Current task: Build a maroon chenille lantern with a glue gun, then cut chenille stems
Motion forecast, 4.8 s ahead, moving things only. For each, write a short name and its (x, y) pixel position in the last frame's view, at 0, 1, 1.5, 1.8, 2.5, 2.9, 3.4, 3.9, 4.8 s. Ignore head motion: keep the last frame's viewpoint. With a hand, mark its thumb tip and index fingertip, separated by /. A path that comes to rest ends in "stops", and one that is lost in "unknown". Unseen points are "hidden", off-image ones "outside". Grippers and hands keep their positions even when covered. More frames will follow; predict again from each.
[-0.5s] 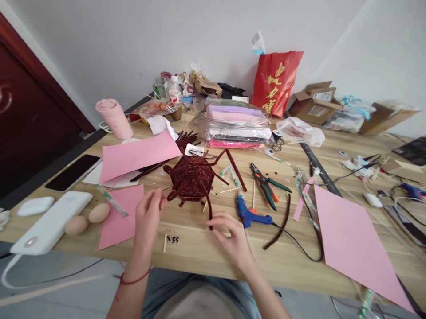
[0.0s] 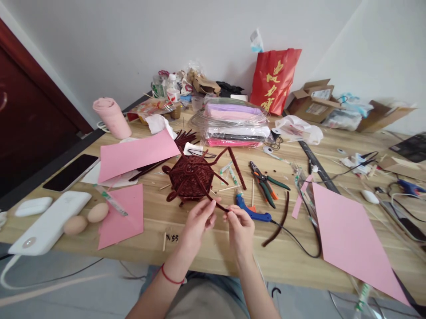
right hand: (227, 212)/(226, 213) (226, 207)/(223, 209) (226, 208)/(222, 214) (219, 208)/(216, 207) (217, 214)/(210, 213) (214, 210)/(212, 213) (219, 211)/(217, 209) (221, 205)/(219, 209) (217, 199)/(215, 199)

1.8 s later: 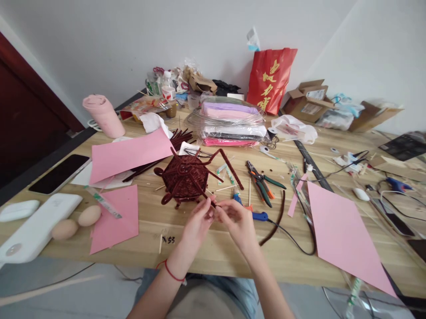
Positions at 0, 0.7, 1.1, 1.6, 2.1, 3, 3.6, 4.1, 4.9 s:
left hand: (212, 201)/(214, 200) (211, 201)/(211, 200) (210, 202)/(210, 201) (212, 202)/(214, 200) (213, 202)/(214, 199) (211, 198)/(213, 196) (213, 200)/(210, 206) (210, 197)/(211, 202) (210, 203)/(206, 210)
right hand: (216, 209)/(213, 208) (214, 215)/(207, 214) (211, 212)/(209, 214) (216, 212)/(214, 210) (218, 206)/(216, 209) (214, 200)/(212, 200) (218, 198)/(211, 204) (212, 203)/(211, 204) (216, 198)/(209, 199)

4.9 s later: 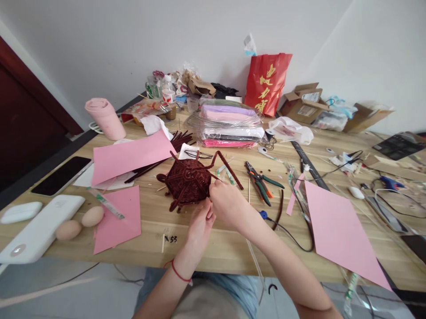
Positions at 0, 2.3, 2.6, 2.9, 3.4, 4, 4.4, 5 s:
left hand: (212, 201)/(207, 209) (151, 126)/(151, 126) (146, 165)/(146, 162) (190, 217)/(189, 212) (222, 207)/(219, 212) (217, 202)/(218, 204) (220, 203)/(216, 208) (219, 202)/(220, 205)
right hand: (217, 196)/(211, 197) (214, 221)/(205, 214) (218, 226)/(211, 220) (218, 231)/(212, 227) (226, 214)/(224, 219) (220, 211)/(219, 210) (225, 207)/(221, 212) (221, 206)/(221, 207)

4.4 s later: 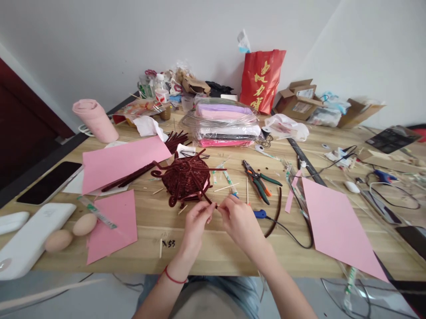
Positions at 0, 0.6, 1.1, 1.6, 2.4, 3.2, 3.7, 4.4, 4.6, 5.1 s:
maroon chenille lantern: (186, 179) (185, 180) (186, 181) (186, 181) (192, 183) (190, 182) (190, 183) (195, 184) (190, 182) (192, 183)
left hand: (217, 206)/(214, 210) (217, 205)/(218, 206) (214, 200)/(214, 201) (215, 200)/(216, 201) (217, 198)/(216, 202) (216, 197)/(214, 198) (217, 196)/(217, 200) (220, 198)/(217, 200) (216, 195)/(213, 199) (217, 196)/(215, 200)
right hand: (223, 209)/(220, 214) (219, 208)/(219, 209) (223, 204)/(222, 211) (221, 201)/(221, 202) (227, 202)/(221, 208) (223, 200)/(220, 203) (218, 200)/(219, 200) (224, 199)/(217, 201) (218, 197)/(215, 198) (217, 195)/(216, 196)

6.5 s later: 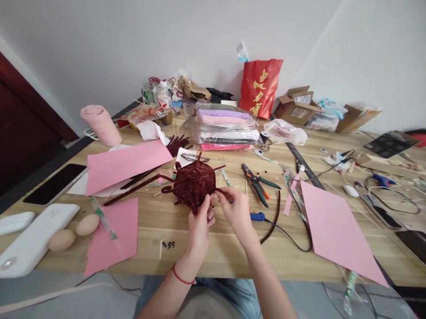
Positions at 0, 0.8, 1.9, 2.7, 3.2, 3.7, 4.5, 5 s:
maroon chenille lantern: (194, 184) (191, 181) (186, 179) stops
left hand: (212, 196)/(213, 197) (199, 196)/(203, 200) (178, 197)/(175, 199) (211, 192)/(209, 197) (213, 195)/(210, 198) (210, 188)/(209, 194) (211, 193)/(210, 195) (212, 191)/(210, 199)
right hand: (218, 192)/(214, 194) (225, 192)/(226, 189) (219, 200)/(217, 197) (222, 195)/(222, 199) (223, 199)/(217, 202) (220, 193)/(215, 195) (222, 197)/(218, 201) (219, 198)/(219, 200)

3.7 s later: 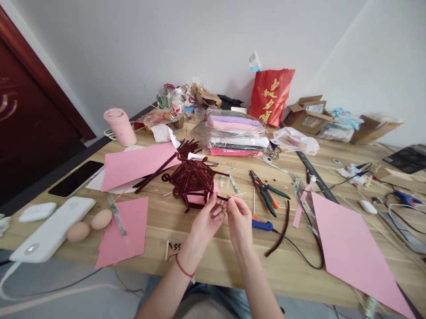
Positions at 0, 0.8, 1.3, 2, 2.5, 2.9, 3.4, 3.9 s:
maroon chenille lantern: (193, 181) (194, 182) (195, 183) (195, 186) (196, 186) (203, 191) (197, 187) (203, 189)
left hand: (219, 192)/(217, 198) (220, 197)/(218, 200) (221, 196)/(218, 204) (224, 203)/(221, 206) (225, 203)/(222, 206) (234, 210)/(228, 212) (228, 199)/(226, 206) (228, 202)/(226, 207)
right hand: (229, 198)/(224, 200) (230, 202)/(226, 206) (228, 203)/(228, 205) (231, 206)/(227, 209) (228, 205)/(225, 208) (237, 205)/(231, 209) (229, 204)/(227, 203) (234, 203)/(229, 206)

